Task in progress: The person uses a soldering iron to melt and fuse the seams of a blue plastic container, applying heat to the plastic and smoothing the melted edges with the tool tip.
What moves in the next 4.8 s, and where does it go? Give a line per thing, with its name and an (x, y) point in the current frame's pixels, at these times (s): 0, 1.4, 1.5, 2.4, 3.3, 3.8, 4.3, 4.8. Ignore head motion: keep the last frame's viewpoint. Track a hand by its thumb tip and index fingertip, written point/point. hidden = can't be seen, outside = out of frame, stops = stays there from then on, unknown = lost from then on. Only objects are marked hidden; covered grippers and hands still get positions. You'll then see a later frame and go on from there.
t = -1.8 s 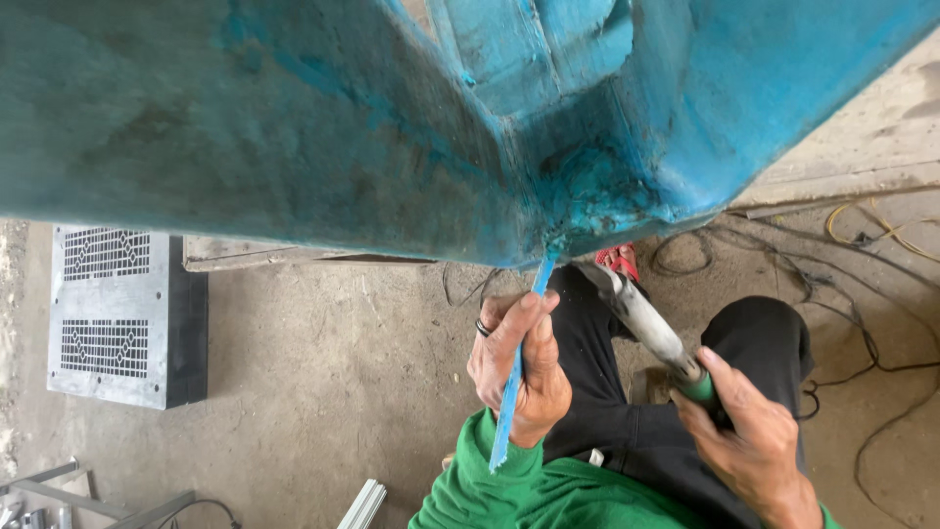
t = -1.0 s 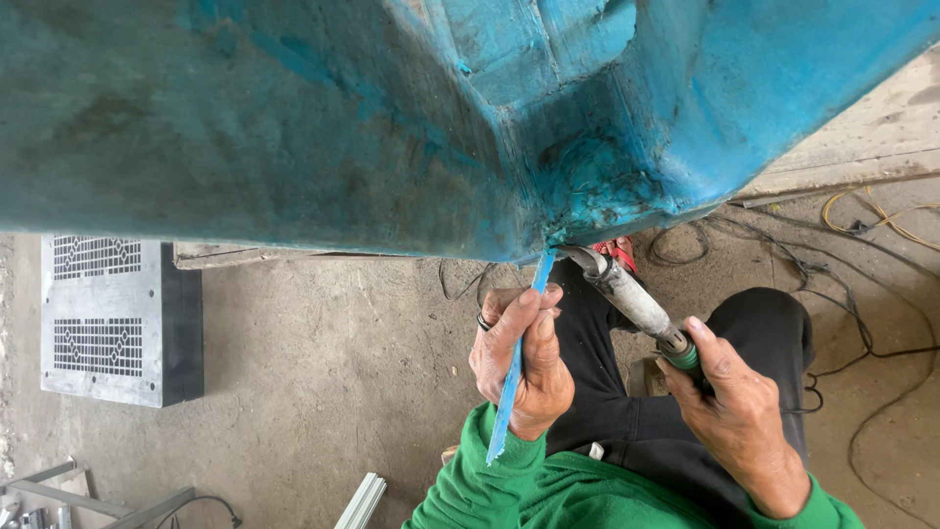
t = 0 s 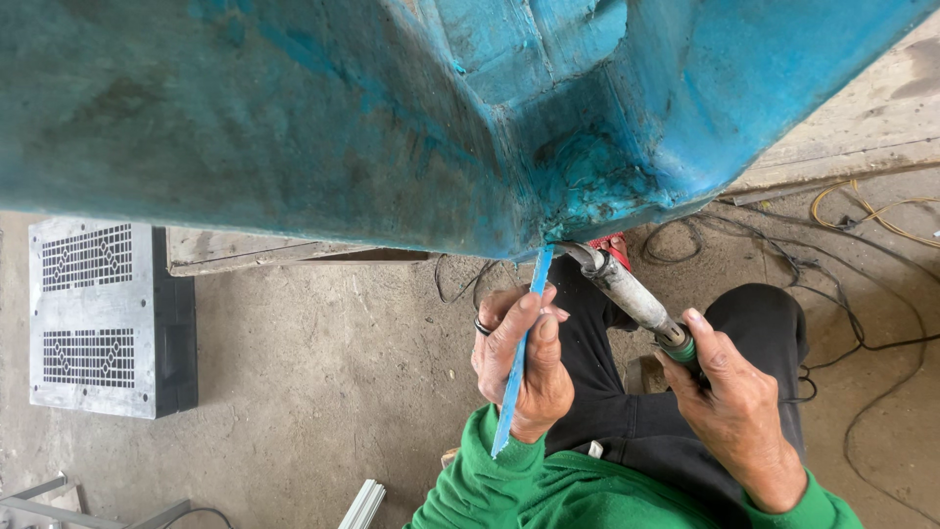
soldering iron with green handle: (656, 319) (824, 348) (912, 363) outside (635, 340) (612, 332) (618, 340) (621, 340)
blue plastic filler strip: (520, 353) (716, 386) (826, 333) outside hidden hidden hidden hidden
left hand: (548, 319)/(533, 294) (721, 374)/(775, 339) (809, 335)/(896, 266) outside (514, 289)/(458, 236) (450, 267)/(433, 166) (483, 240)/(482, 233) (480, 231)/(470, 214)
right hand: (662, 356)/(689, 309) (783, 406)/(787, 360) (844, 414)/(856, 368) outside (638, 404)/(657, 355) (622, 393)/(634, 340) (635, 404)/(643, 347) (630, 410)/(656, 348)

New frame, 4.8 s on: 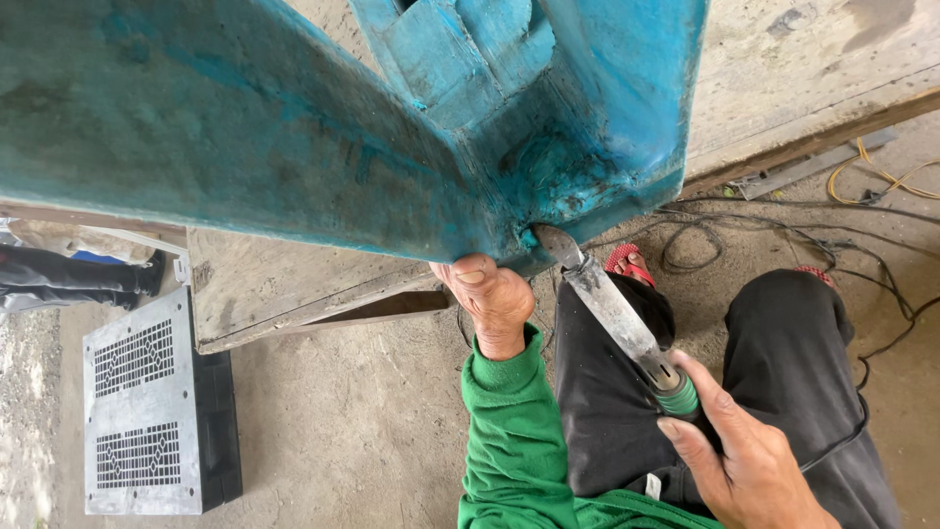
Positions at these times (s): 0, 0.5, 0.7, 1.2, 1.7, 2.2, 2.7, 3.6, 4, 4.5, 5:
soldering iron with green handle: (646, 353) (678, 354) (693, 353) (636, 351) (641, 351) (636, 356) (632, 352) (640, 347) stops
left hand: (485, 261)/(469, 242) (483, 253)/(473, 236) (491, 255)/(486, 253) (490, 271)/(483, 249) (492, 273)/(479, 248) (493, 268)/(485, 248) (487, 275)/(480, 254) (482, 267)/(476, 255) (482, 268)/(483, 256) (482, 260)/(485, 256) (485, 265)/(488, 262)
right hand: (670, 427)/(685, 356) (730, 444)/(714, 370) (760, 430)/(737, 362) (664, 414)/(655, 347) (675, 415)/(667, 350) (662, 414)/(663, 353) (651, 403)/(652, 345) (651, 400)/(665, 338) (649, 407)/(663, 343) (643, 414)/(665, 348) (655, 414)/(660, 349)

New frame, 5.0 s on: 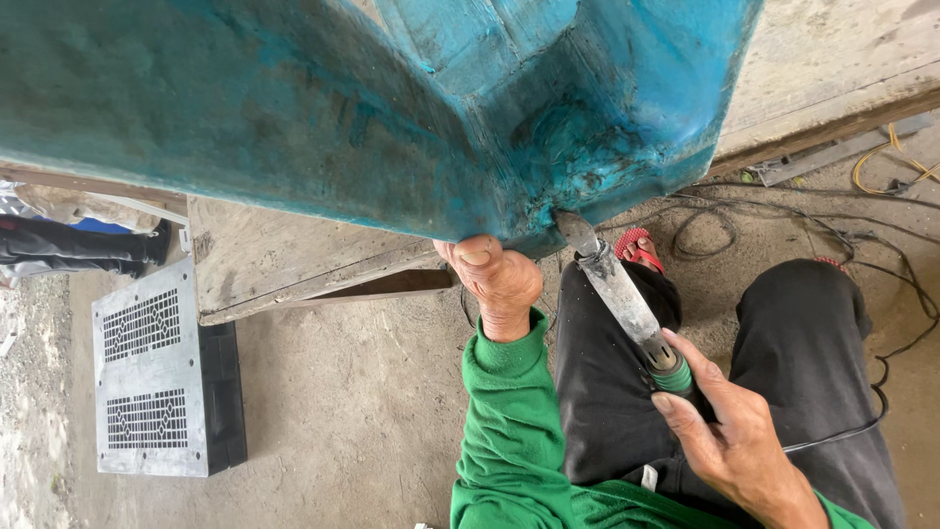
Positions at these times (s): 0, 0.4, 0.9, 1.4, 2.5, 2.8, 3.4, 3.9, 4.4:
soldering iron with green handle: (649, 338) (647, 326) (657, 331) (650, 324) (665, 309) (675, 314) (662, 316) (680, 357) (763, 360)
left hand: (490, 242)/(493, 238) (484, 235)/(488, 231) (489, 230)/(477, 217) (493, 241)/(486, 229) (494, 252)/(472, 225) (486, 250)/(482, 242) (495, 246)/(474, 224) (495, 244)/(485, 203) (498, 227)/(481, 203)
right hand: (661, 400)/(669, 334) (663, 387)/(667, 319) (672, 384)/(684, 323) (662, 375)/(671, 318) (679, 349)/(685, 291) (687, 357)/(696, 304) (671, 361)/(685, 301) (721, 456)/(736, 373) (863, 472)/(836, 387)

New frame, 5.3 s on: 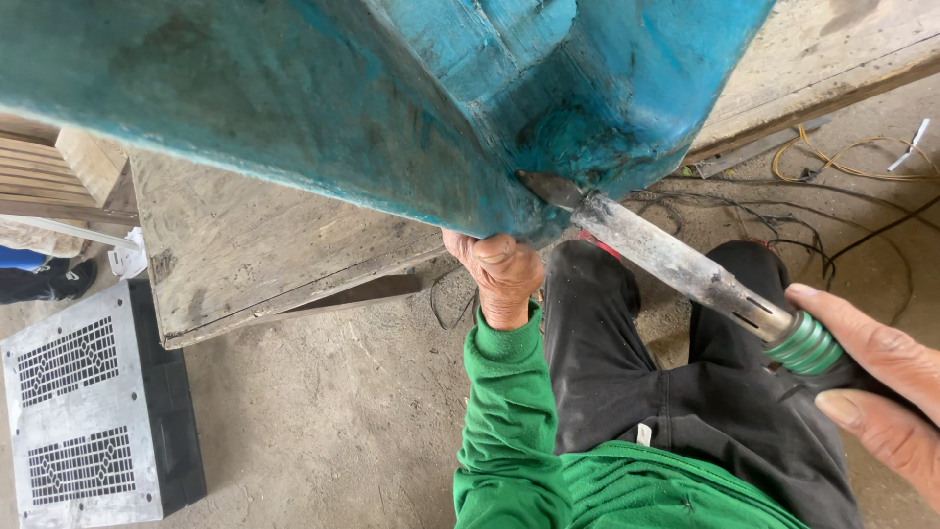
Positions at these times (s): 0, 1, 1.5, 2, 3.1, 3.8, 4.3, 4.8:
soldering iron with green handle: (742, 306) (777, 317) (776, 328) (756, 333) (680, 334) (643, 330) (626, 304) (623, 299)
left hand: (488, 235)/(478, 170) (492, 226)/(473, 176) (489, 236)/(474, 174) (494, 221)/(466, 171) (505, 225)/(499, 218) (492, 235)/(491, 207) (488, 241)/(485, 225) (487, 245)/(479, 223)
right hand: (822, 406)/(801, 294) (863, 404)/(828, 320) (847, 411)/(822, 331) (830, 421)/(807, 347) (731, 420)/(705, 344) (659, 384)/(666, 326) (647, 349)/(651, 295) (638, 342)/(644, 288)

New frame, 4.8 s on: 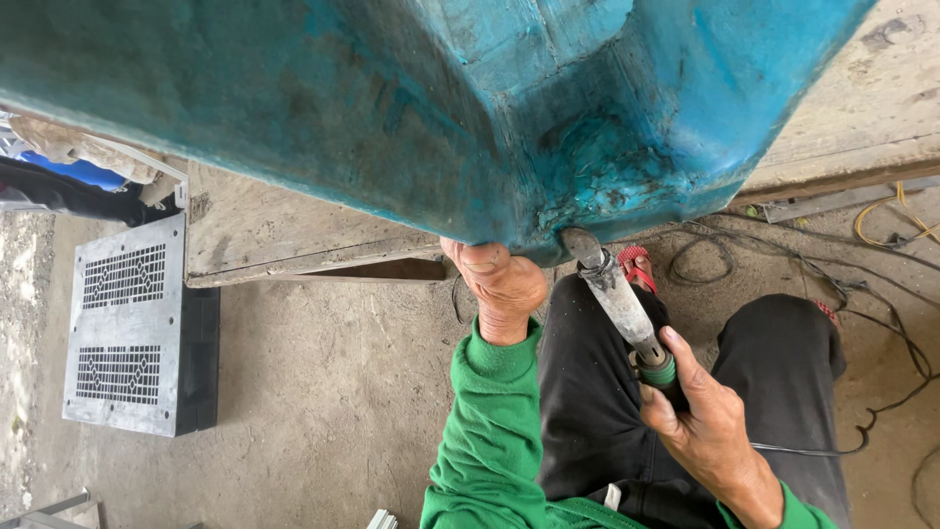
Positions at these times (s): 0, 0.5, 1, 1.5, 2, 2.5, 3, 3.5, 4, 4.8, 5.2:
soldering iron with green handle: (642, 336) (647, 340) (643, 338) (646, 339) (662, 340) (667, 349) (658, 354) (656, 338) (657, 343) (657, 351) (643, 362)
left hand: (504, 251)/(496, 229) (507, 250)/(492, 227) (504, 246)/(485, 216) (498, 249)/(484, 227) (499, 252)/(476, 226) (499, 249)/(468, 223) (501, 252)/(477, 223) (496, 254)/(466, 220) (504, 261)/(472, 228) (505, 259)/(491, 244) (504, 254)/(484, 239)
right hand: (649, 387)/(667, 331) (645, 394)/(682, 339) (658, 396)/(671, 333) (668, 403)/(677, 338) (687, 401)/(684, 333) (700, 408)/(695, 337) (680, 405)/(689, 345) (670, 385)/(685, 329) (663, 397)/(691, 340) (662, 406)/(699, 356) (656, 429)/(678, 365)

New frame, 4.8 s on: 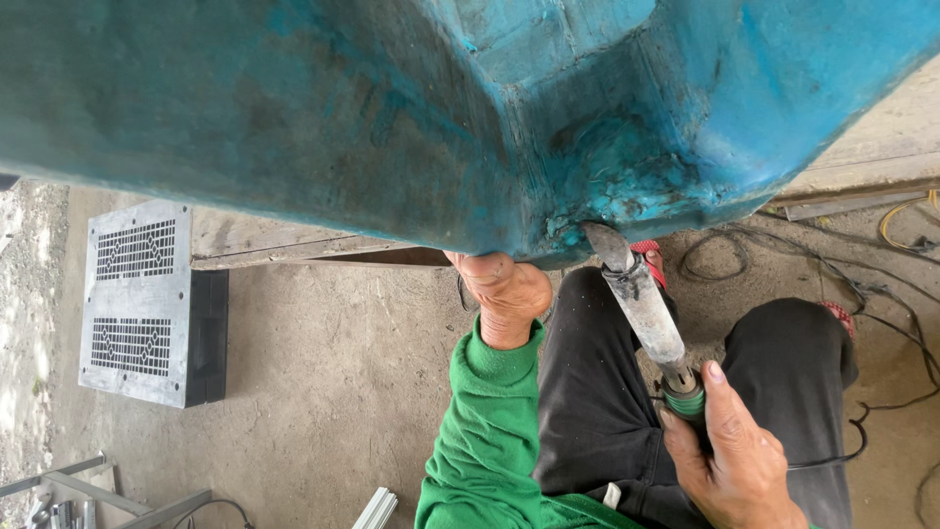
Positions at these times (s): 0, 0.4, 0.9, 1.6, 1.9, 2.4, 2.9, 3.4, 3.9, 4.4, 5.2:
soldering iron with green handle: (668, 356) (653, 365) (676, 363) (736, 389) (737, 366) (652, 348) (670, 341) (671, 326) (684, 317) (684, 325) (668, 343)
left hand: (512, 255)/(498, 238) (511, 249)/(490, 234) (514, 240)/(498, 230) (505, 235)/(493, 151) (492, 247)/(478, 135) (480, 243)/(456, 139) (508, 236)/(492, 216) (494, 230)/(483, 168) (500, 227)/(499, 187) (508, 231)/(483, 247) (514, 230)/(475, 256)
right hand: (670, 412)/(713, 363) (663, 435)/(691, 372) (670, 420)/(722, 369) (805, 518)/(787, 419) (778, 498)/(801, 391) (656, 415)/(670, 354) (679, 403)/(701, 345) (682, 381)/(697, 321) (693, 366)/(720, 312) (689, 372)/(720, 317) (676, 416)/(687, 342)

